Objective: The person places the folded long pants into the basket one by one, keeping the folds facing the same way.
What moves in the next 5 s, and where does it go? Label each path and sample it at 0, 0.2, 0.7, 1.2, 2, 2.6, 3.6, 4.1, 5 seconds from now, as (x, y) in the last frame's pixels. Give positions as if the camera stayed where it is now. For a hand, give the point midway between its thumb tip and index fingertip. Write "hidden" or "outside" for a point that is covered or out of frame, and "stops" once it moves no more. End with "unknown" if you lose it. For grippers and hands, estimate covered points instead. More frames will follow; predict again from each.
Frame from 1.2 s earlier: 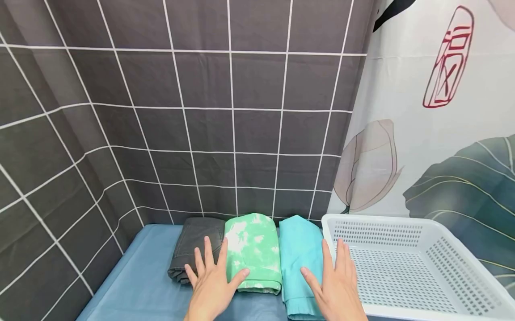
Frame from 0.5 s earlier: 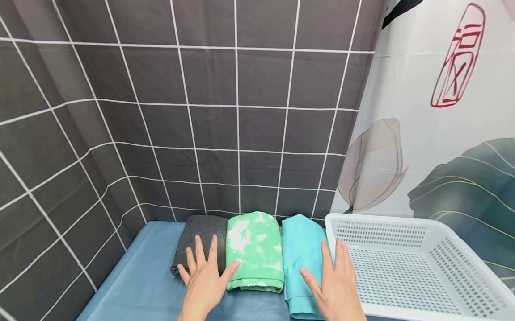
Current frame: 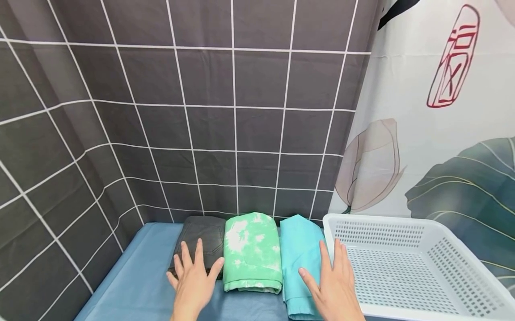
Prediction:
folded dark gray jeans: (198, 246) (198, 246) (198, 246) (198, 246) (201, 248) (198, 252) (184, 250) (190, 248) (199, 253)
left hand: (213, 248) (207, 250) (196, 252) (184, 252) (186, 256) (181, 259) (157, 260) (160, 254) (172, 256)

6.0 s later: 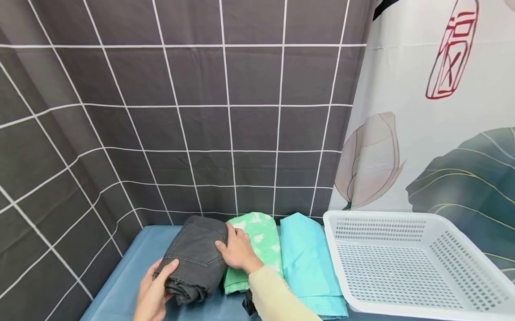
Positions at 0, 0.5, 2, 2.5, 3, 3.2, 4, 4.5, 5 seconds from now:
folded dark gray jeans: (196, 257) (194, 256) (209, 255) (217, 255) (224, 256) (226, 256) (236, 258) (243, 257) (253, 258)
left hand: (172, 258) (170, 257) (180, 250) (187, 248) (193, 248) (195, 247) (206, 248) (212, 248) (223, 250)
right hand: (224, 233) (225, 232) (244, 235) (251, 237) (260, 239) (262, 239) (276, 240) (281, 241) (292, 242)

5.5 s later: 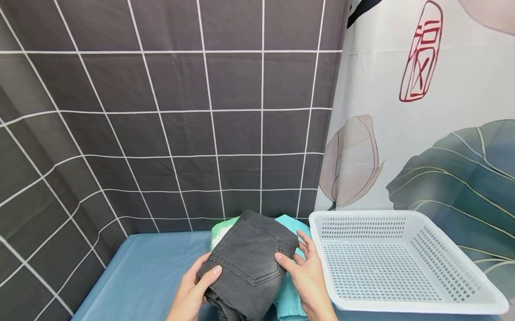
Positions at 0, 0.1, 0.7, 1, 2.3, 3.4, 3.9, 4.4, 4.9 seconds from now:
folded dark gray jeans: (249, 264) (251, 264) (258, 263) (262, 262) (280, 254) (304, 243) (314, 244) (325, 242) (338, 244)
left hand: (218, 260) (220, 261) (230, 264) (236, 265) (256, 251) (279, 239) (289, 238) (304, 236) (318, 239)
right hand: (291, 241) (293, 241) (295, 241) (298, 240) (309, 238) (336, 235) (343, 234) (358, 234) (370, 235)

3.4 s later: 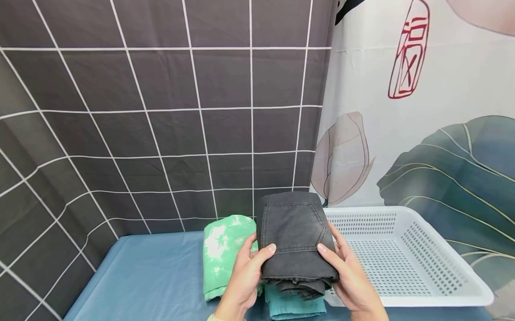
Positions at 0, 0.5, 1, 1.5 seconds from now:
folded dark gray jeans: (295, 242) (305, 242) (316, 240) (329, 241)
left hand: (270, 238) (280, 237) (295, 234) (309, 237)
right hand: (327, 233) (334, 232) (348, 231) (361, 232)

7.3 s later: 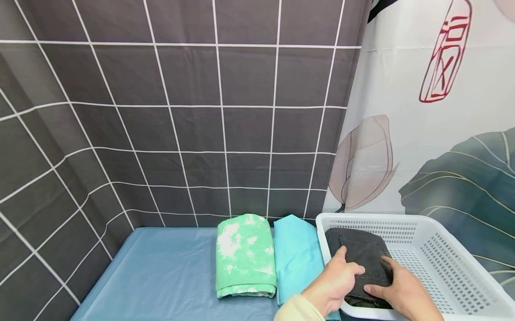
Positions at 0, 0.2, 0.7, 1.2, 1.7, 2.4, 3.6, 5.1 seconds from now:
left hand: (360, 260) (360, 261) (345, 249) (314, 239) (284, 237) (243, 235) unknown
right hand: (379, 278) (382, 275) (389, 263) (385, 253) (382, 248) (360, 244) (285, 255) (261, 277)

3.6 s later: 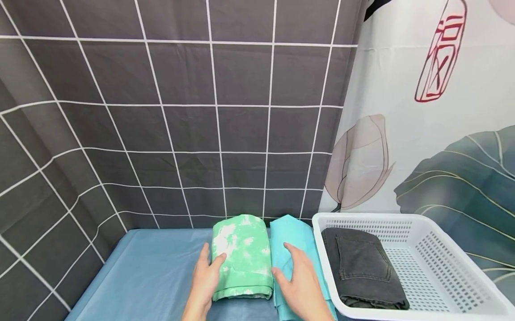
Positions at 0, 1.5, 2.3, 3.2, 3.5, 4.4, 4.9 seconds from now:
right hand: (282, 256) (257, 279) (256, 282) (257, 282) (258, 278) (263, 267) (267, 265)

